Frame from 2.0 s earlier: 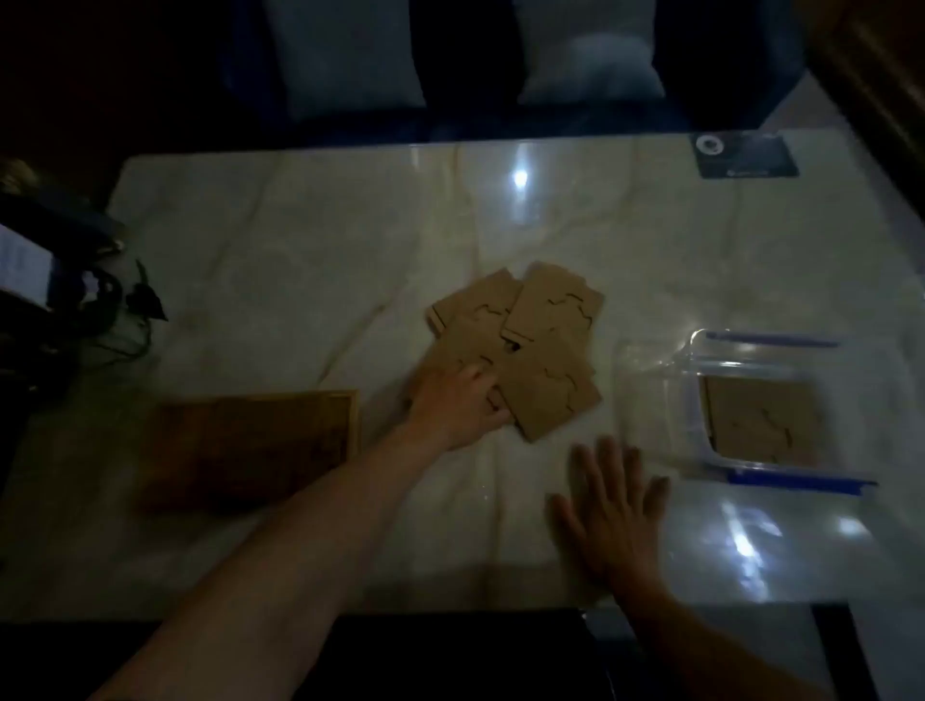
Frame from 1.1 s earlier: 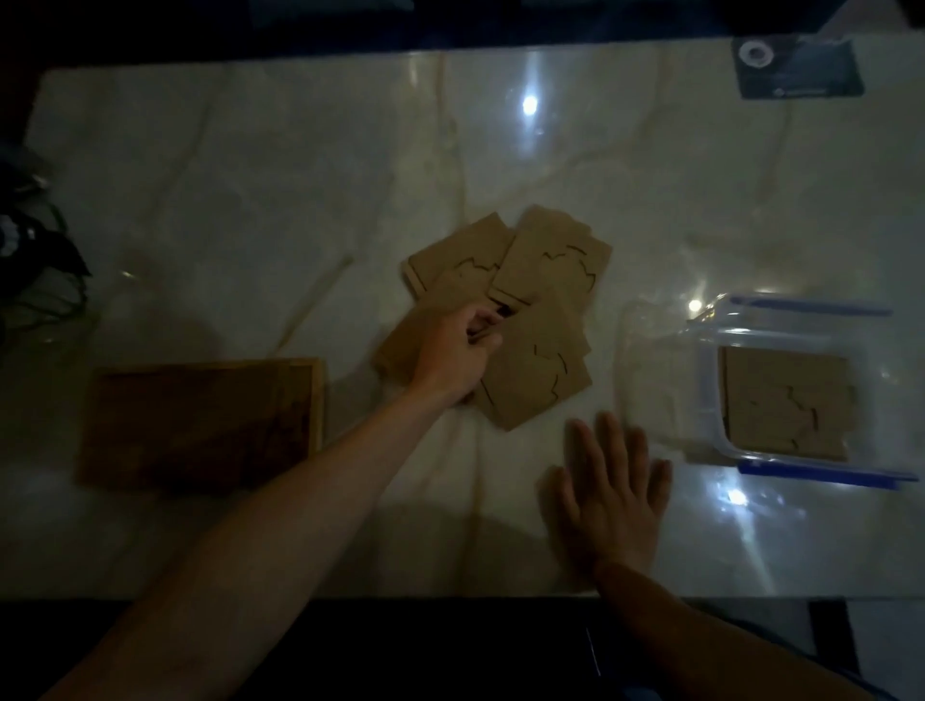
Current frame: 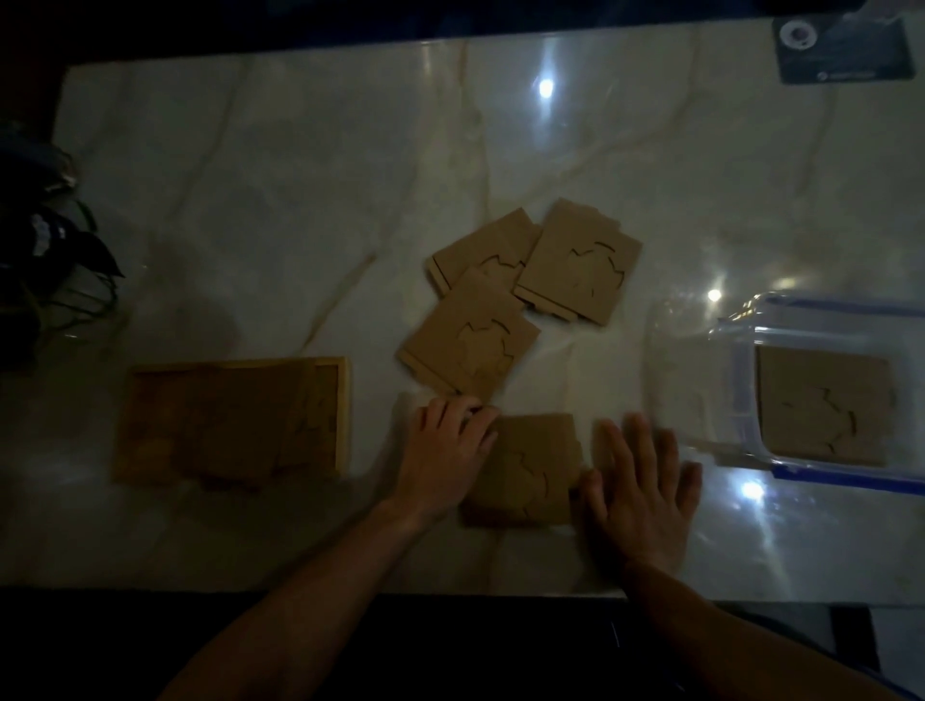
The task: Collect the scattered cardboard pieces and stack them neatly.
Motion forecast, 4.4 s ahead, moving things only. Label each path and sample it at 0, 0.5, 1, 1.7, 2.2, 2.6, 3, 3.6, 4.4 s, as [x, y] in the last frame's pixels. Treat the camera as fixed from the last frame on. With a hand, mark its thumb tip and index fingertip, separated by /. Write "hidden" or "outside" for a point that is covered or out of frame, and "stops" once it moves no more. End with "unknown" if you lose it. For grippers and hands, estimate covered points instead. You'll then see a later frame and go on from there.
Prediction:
brown cardboard piece: [470, 338] [475, 339] [469, 326] [516, 461] stops
left hand: [490, 430]/[489, 410] [479, 344]/[431, 302] [438, 305]/[431, 282] [495, 423]/[505, 403] [511, 430]/[515, 410] [503, 439]/[507, 414] [506, 410]/[507, 389] [580, 283]/[529, 252] [537, 255]/[536, 250]

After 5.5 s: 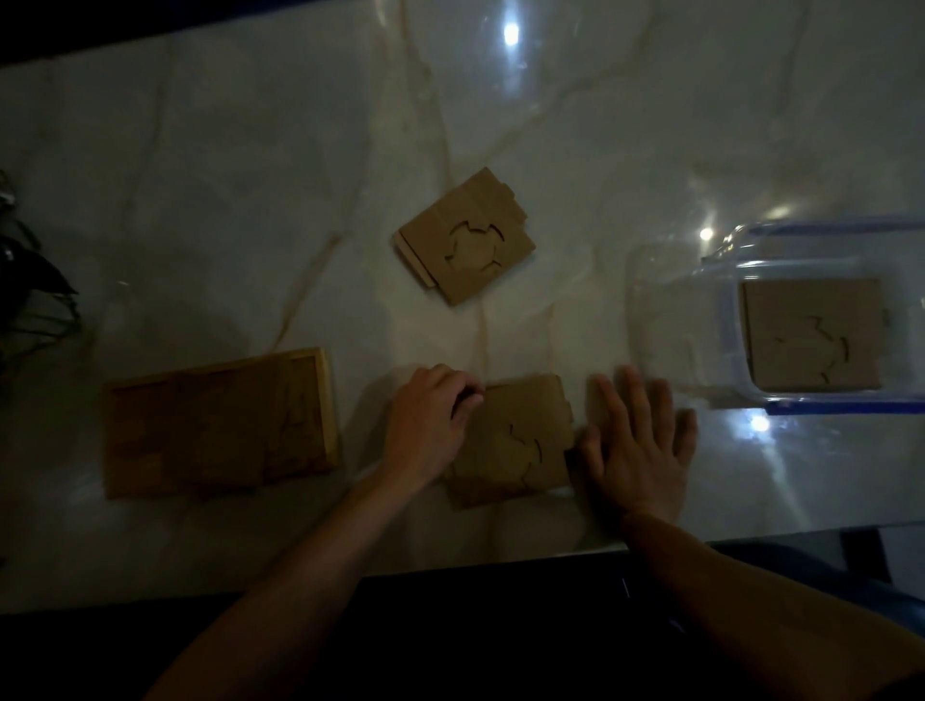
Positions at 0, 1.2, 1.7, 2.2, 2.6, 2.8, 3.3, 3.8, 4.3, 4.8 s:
brown cardboard piece: [464, 237] [464, 237] [472, 229] [461, 260] [503, 430] [503, 442] stops
left hand: [480, 395]/[478, 389] [465, 258]/[436, 227] [460, 246]/[420, 202] [409, 237]/[410, 229] [466, 389]/[471, 380] [475, 406]/[482, 398] [477, 401]/[475, 386] [471, 393]/[465, 372] [428, 407]/[422, 395] [458, 432]/[435, 417]
right hand: [587, 432]/[603, 376] [587, 430]/[604, 375] [586, 431]/[604, 376] [589, 431]/[605, 376] [588, 430]/[607, 374] [589, 431]/[606, 373] [589, 430]/[606, 373] [589, 430]/[606, 374] [591, 429]/[604, 375] [567, 416]/[586, 387]

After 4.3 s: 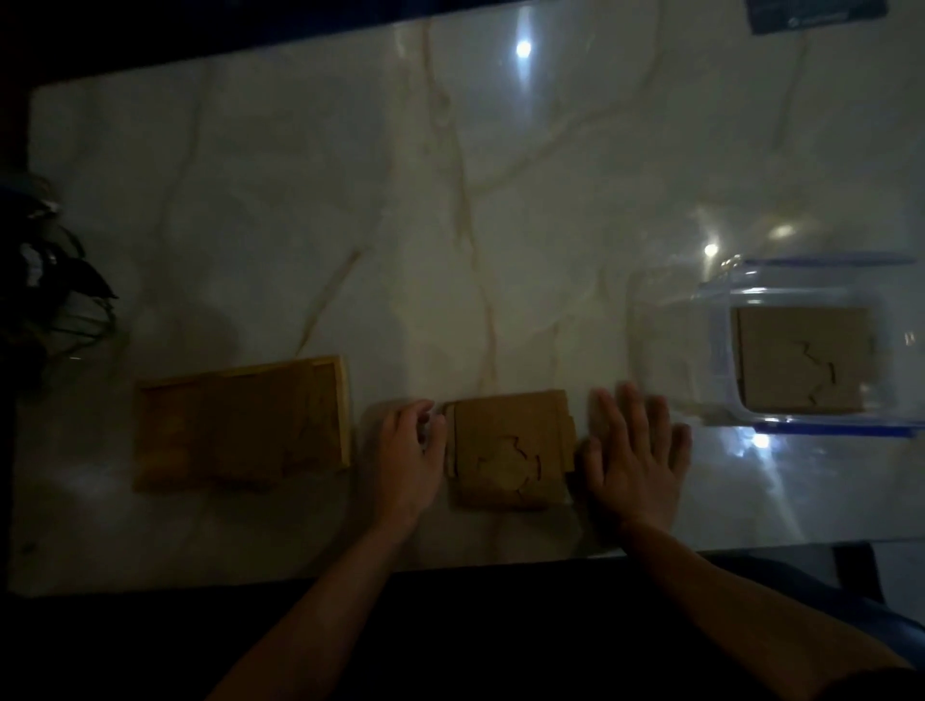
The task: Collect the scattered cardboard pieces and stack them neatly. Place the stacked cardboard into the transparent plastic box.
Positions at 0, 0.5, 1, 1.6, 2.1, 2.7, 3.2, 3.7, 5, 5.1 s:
brown cardboard piece: [509, 449] [510, 450] [516, 453] [522, 412] [532, 425] [532, 423] [553, 427] [525, 429] [537, 427] [537, 424]
left hand: [438, 415]/[432, 404] [466, 439]/[444, 425] [487, 452]/[451, 428] [478, 429]/[460, 402] [491, 432]/[482, 412] [490, 436]/[478, 411] [557, 470]/[537, 390] [543, 482]/[556, 410] [504, 469]/[483, 397] [500, 463]/[485, 400]
right hand: [590, 441]/[605, 391] [569, 428]/[587, 401] [541, 454]/[575, 421] [570, 429]/[568, 403] [563, 447]/[565, 422] [556, 440]/[545, 405] [547, 449]/[547, 418] [550, 447]/[548, 415] [555, 440]/[552, 418] [554, 441]/[552, 419]

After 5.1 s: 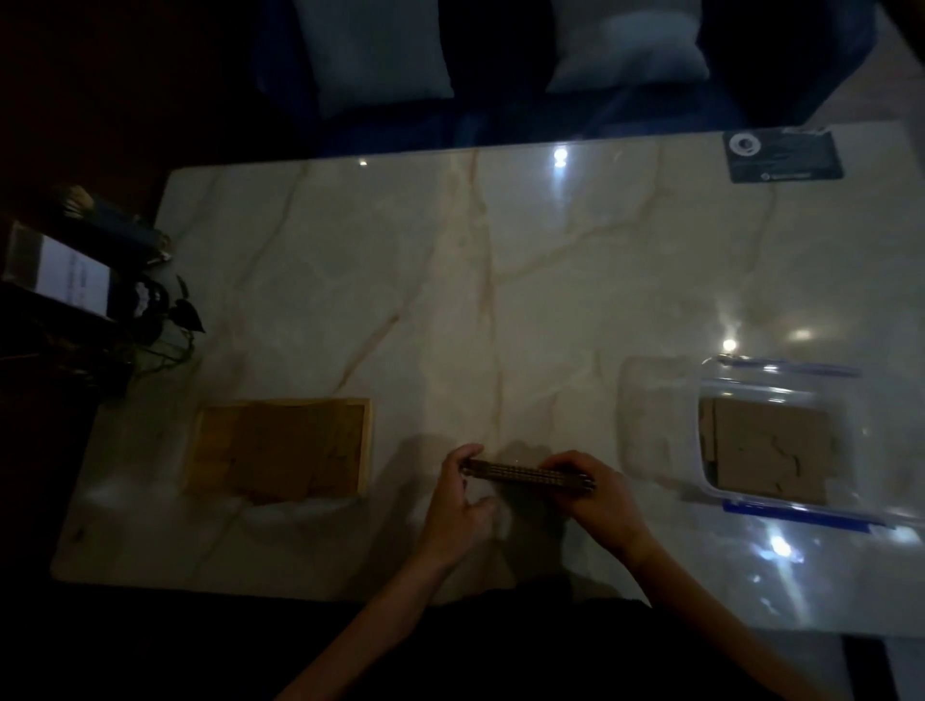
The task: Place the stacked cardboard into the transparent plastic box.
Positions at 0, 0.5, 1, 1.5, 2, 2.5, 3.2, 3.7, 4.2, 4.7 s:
brown cardboard piece: [528, 476] [524, 480] [525, 486] [524, 488] [506, 539] [518, 539] [745, 486] [798, 437] [763, 450] [761, 457]
left hand: [493, 505]/[486, 450] [485, 489]/[484, 466] [491, 496]/[493, 471] [485, 499]/[481, 479] [467, 552]/[463, 514] [470, 546]/[467, 530] [715, 492]/[688, 448] [752, 417]/[745, 403] [730, 445]/[712, 420] [740, 449]/[711, 424]
right hand: [542, 493]/[541, 473] [549, 498]/[549, 474] [555, 505]/[554, 484] [562, 507]/[552, 492] [527, 568]/[536, 546] [546, 566]/[564, 522] [809, 500]/[821, 458] [860, 444]/[881, 407] [813, 451]/[824, 448] [805, 450]/[819, 440]

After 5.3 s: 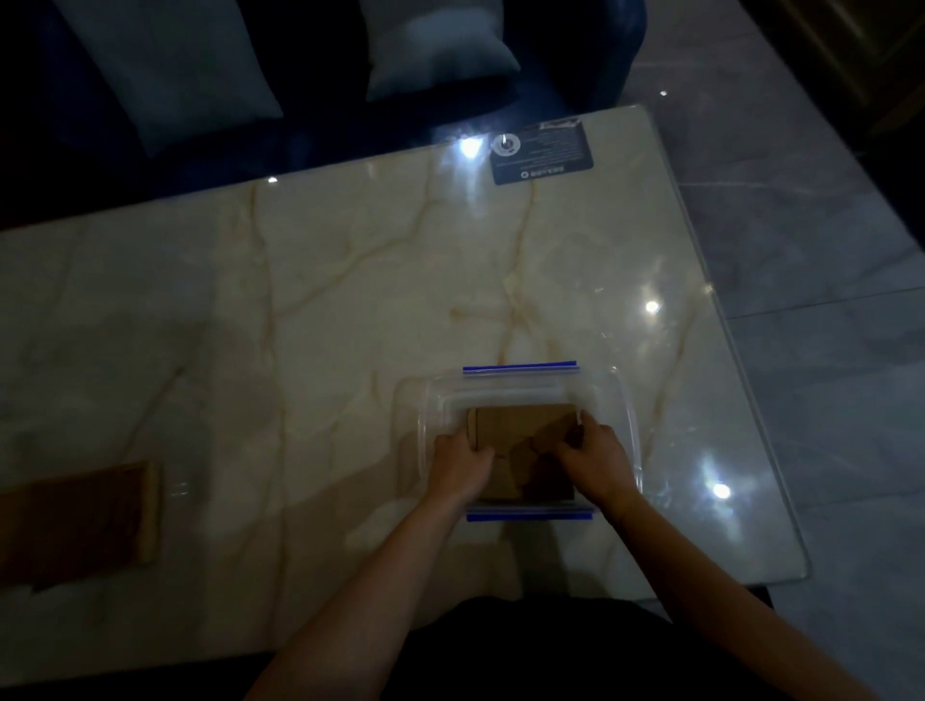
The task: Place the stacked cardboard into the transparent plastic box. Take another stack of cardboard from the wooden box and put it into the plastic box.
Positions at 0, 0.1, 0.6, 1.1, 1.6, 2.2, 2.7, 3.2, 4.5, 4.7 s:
left hand: [490, 448]/[486, 441] [489, 446]/[474, 423] [529, 441]/[520, 390] [520, 453]/[519, 395] [557, 453]/[547, 396] [538, 453]/[520, 399] [426, 572]/[432, 548] [276, 621]/[283, 603] [41, 535]/[19, 530] [54, 538]/[32, 538]
right hand: [547, 440]/[560, 421] [555, 444]/[573, 408] [537, 513]/[580, 428] [534, 513]/[583, 425] [533, 507]/[591, 423] [536, 512]/[572, 427] [517, 573]/[513, 546] [372, 603]/[382, 576] [59, 553]/[91, 512] [65, 551]/[103, 508]

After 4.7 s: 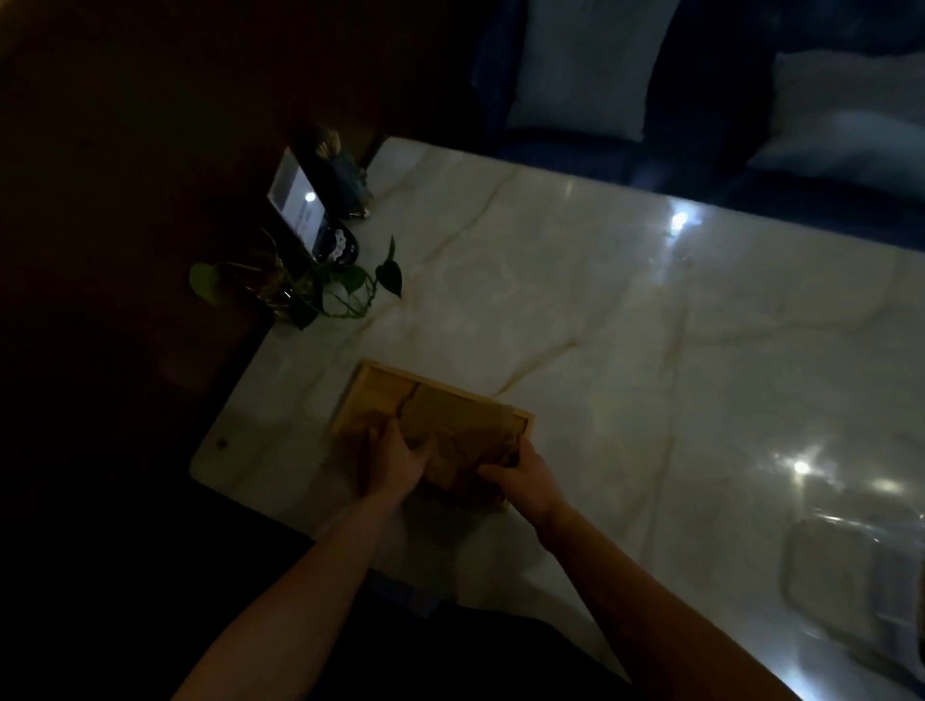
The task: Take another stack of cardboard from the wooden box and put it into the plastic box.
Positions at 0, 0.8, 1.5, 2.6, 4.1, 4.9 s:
stack of brown cardboard pieces: [457, 439] [463, 470] [656, 549] [696, 558] [699, 569] [741, 583]
left hand: [435, 440]/[399, 425] [444, 473]/[434, 442] [626, 563]/[611, 525] [682, 570]/[668, 519] [671, 570]/[672, 544] [729, 641]/[784, 567]
right hand: [478, 468]/[497, 440] [490, 483]/[522, 458] [671, 589]/[689, 562] [721, 590]/[744, 576] [747, 606]/[745, 574] [737, 600]/[764, 578]

